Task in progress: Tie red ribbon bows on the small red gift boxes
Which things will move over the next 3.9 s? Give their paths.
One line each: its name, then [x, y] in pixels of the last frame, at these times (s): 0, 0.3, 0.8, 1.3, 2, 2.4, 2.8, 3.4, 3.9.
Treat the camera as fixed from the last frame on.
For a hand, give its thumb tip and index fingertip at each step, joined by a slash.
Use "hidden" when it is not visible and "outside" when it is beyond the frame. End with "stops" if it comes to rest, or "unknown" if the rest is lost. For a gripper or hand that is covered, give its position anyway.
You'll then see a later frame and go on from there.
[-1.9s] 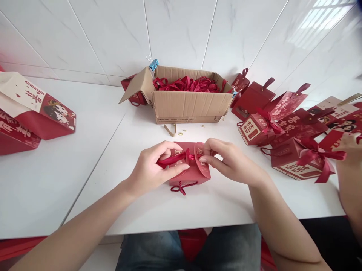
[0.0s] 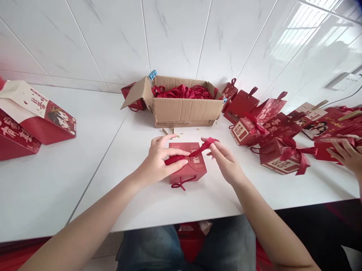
small red gift box with cord handle: [187, 163] [186, 164] [185, 165] [186, 165] [192, 162] [193, 160] [191, 161] [191, 158] [197, 153]
red satin ribbon: [193, 154] [182, 150] [171, 160] [176, 148] [188, 154] [180, 149] [183, 158] [174, 109] [183, 103]
left hand: [185, 162]/[189, 156] [184, 162]/[186, 155] [142, 145]/[137, 165] [169, 139]/[172, 150] [192, 63]/[197, 84] [196, 72]/[193, 97] [192, 69]/[192, 93] [184, 63]/[192, 82] [198, 63]/[198, 67]
right hand: [211, 146]/[201, 153] [191, 137]/[184, 147] [188, 141]/[187, 150] [191, 139]/[188, 147] [224, 77]/[213, 87] [210, 123]/[220, 142] [200, 140]/[203, 149] [206, 122]/[201, 117] [229, 84]/[222, 73]

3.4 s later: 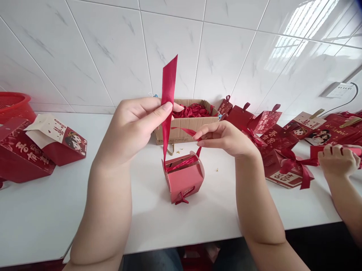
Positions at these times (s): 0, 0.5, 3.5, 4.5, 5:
small red gift box with cord handle: [184, 178] [188, 173] [192, 167] [163, 177] [153, 182]
red satin ribbon: [169, 135] [175, 131] [182, 152] [163, 160] [170, 165]
left hand: [173, 105]/[181, 116] [183, 104]/[185, 106] [142, 152]/[143, 150] [142, 168]/[159, 151] [153, 175]/[156, 166]
right hand: [198, 143]/[194, 139] [211, 114]/[206, 106] [200, 179]/[206, 143] [173, 198]/[190, 145] [182, 122]/[183, 116]

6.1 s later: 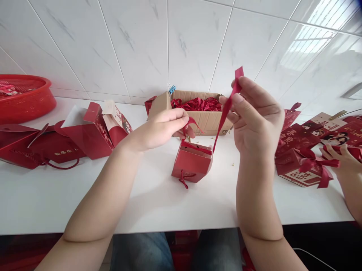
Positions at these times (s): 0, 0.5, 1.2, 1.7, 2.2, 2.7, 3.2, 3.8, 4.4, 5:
small red gift box with cord handle: [192, 162] [191, 166] [192, 165] [187, 167] [190, 165] [187, 165] [184, 169] [187, 166] stops
red satin ribbon: [217, 135] [216, 136] [214, 136] [207, 136] [214, 136] [214, 128] [209, 148] [206, 154] [190, 150] [172, 150]
left hand: [193, 118]/[189, 129] [184, 155]/[183, 147] [187, 156]/[184, 144] [191, 156]/[185, 144] unknown
right hand: [235, 96]/[240, 80] [239, 100]/[245, 74] [227, 106]/[233, 81] [218, 109]/[210, 90] [228, 105]/[229, 81] [226, 105]/[228, 77] [224, 109]/[225, 85] [216, 136]/[217, 129] [198, 154]/[205, 163] [194, 159]/[206, 164]

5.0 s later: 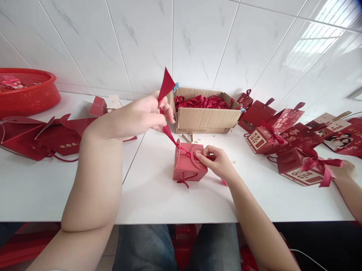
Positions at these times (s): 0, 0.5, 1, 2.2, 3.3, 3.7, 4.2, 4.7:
small red gift box with cord handle: [189, 163] [190, 164] [189, 166] [186, 155] [187, 151] [189, 156] [192, 154] [193, 157]
red satin ribbon: [176, 144] [194, 133] [200, 153] [209, 135] [211, 122] [212, 125] [217, 115] [200, 141]
left hand: [170, 120]/[169, 117] [207, 115]/[189, 115] [207, 130]/[202, 132] [187, 86]/[201, 104] [216, 62]/[208, 89] [213, 60]/[198, 93] [218, 47]/[218, 74] [209, 90]/[214, 87]
right hand: [197, 155]/[209, 160] [197, 154]/[210, 160] [206, 153]/[207, 155] [249, 92]/[238, 102] [230, 82]/[215, 97] [231, 79]/[215, 97] [232, 77]/[213, 99] [193, 113]/[195, 127]

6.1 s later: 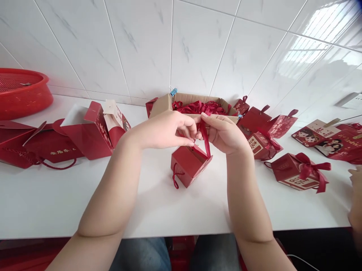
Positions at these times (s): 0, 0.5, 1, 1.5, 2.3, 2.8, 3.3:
small red gift box with cord handle: [190, 165] [191, 163] [196, 166] [196, 166] [198, 165] [197, 163] [193, 162]
red satin ribbon: [204, 132] [205, 129] [203, 128] [205, 129] [203, 128] [200, 141] [202, 138]
left hand: [199, 143]/[195, 142] [192, 138]/[201, 135] [189, 134]/[198, 134] [195, 102]/[191, 119] [193, 98]/[193, 117] [194, 121]/[182, 134] [193, 154]/[187, 140]
right hand: [201, 112]/[198, 127] [199, 115]/[216, 134] [204, 114]/[199, 135] [210, 117]/[204, 137] [211, 119]/[207, 138] [216, 139]/[217, 152] [212, 154]/[215, 148]

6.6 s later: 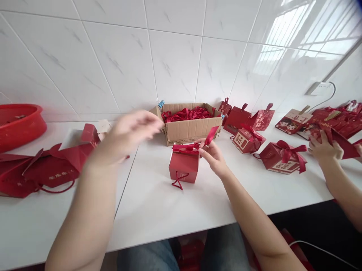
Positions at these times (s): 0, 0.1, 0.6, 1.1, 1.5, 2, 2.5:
red satin ribbon: [198, 145] [198, 145] [187, 145] [186, 141] [188, 139] [191, 142] [187, 148]
right hand: [200, 150]/[202, 150] [200, 148]/[201, 147] [192, 148]/[201, 143] [194, 146]/[203, 144] [192, 144]/[203, 143] [191, 149]/[202, 146] [194, 159]/[194, 153]

